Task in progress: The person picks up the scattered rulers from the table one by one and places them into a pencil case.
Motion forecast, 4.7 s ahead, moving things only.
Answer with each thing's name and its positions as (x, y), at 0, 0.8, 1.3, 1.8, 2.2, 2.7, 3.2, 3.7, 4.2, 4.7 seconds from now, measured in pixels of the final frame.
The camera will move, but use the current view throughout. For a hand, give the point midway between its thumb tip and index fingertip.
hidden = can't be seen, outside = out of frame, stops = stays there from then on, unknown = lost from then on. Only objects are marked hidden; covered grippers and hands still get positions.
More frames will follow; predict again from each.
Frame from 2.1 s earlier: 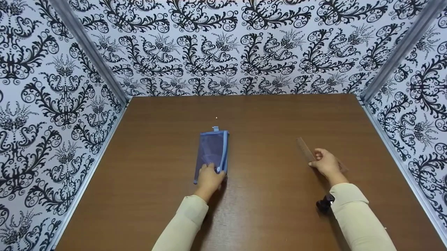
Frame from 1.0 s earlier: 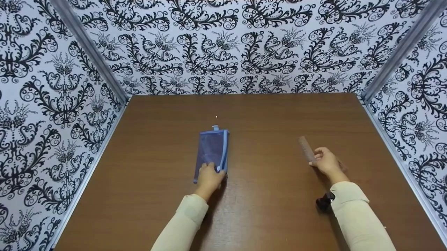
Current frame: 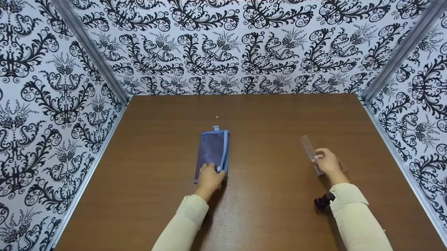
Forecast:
clear straight ruler: (312, 155) (310, 154) (306, 152) (302, 151) (298, 151) (294, 149) (288, 148) (279, 148) (272, 148) (263, 148)
right hand: (316, 159) (314, 157) (310, 155) (305, 154) (302, 153) (298, 152) (293, 151) (284, 152) (277, 151) (268, 151)

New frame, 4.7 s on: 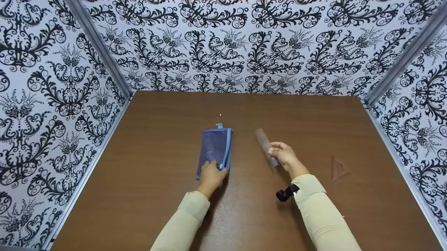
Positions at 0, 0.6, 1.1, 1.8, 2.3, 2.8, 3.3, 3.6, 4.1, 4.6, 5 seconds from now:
clear straight ruler: (266, 147) (258, 148) (250, 151) (243, 151) (238, 152) (235, 152) (233, 153) (232, 153) (229, 153) stops
right hand: (271, 150) (261, 151) (254, 153) (246, 154) (241, 154) (237, 154) (234, 154) (233, 154) stops

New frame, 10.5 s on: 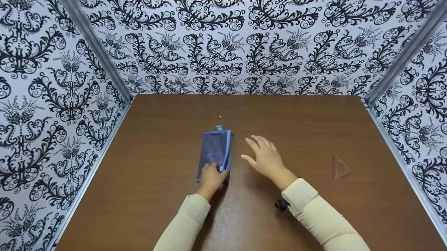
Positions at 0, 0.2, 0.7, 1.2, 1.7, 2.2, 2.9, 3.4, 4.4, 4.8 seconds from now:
right hand: (246, 149) (250, 150) (263, 150) (276, 147) unknown

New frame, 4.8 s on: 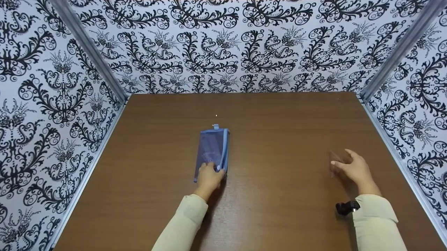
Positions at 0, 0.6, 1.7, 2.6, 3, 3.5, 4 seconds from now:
right hand: (341, 157) (344, 162) (339, 166) (338, 166) (339, 166) (336, 165) (332, 161)

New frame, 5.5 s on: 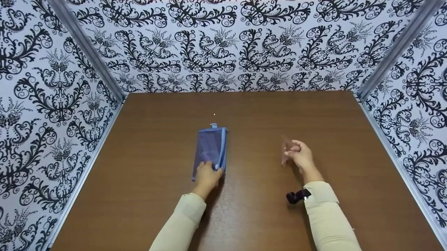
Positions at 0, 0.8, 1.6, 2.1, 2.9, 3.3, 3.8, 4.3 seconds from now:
clear triangular ruler: (288, 149) (274, 147) (262, 146) (255, 146) (243, 148) (237, 150) (232, 152) (228, 153)
right hand: (291, 149) (276, 146) (265, 145) (258, 145) (245, 147) (240, 149) (233, 150) (229, 152)

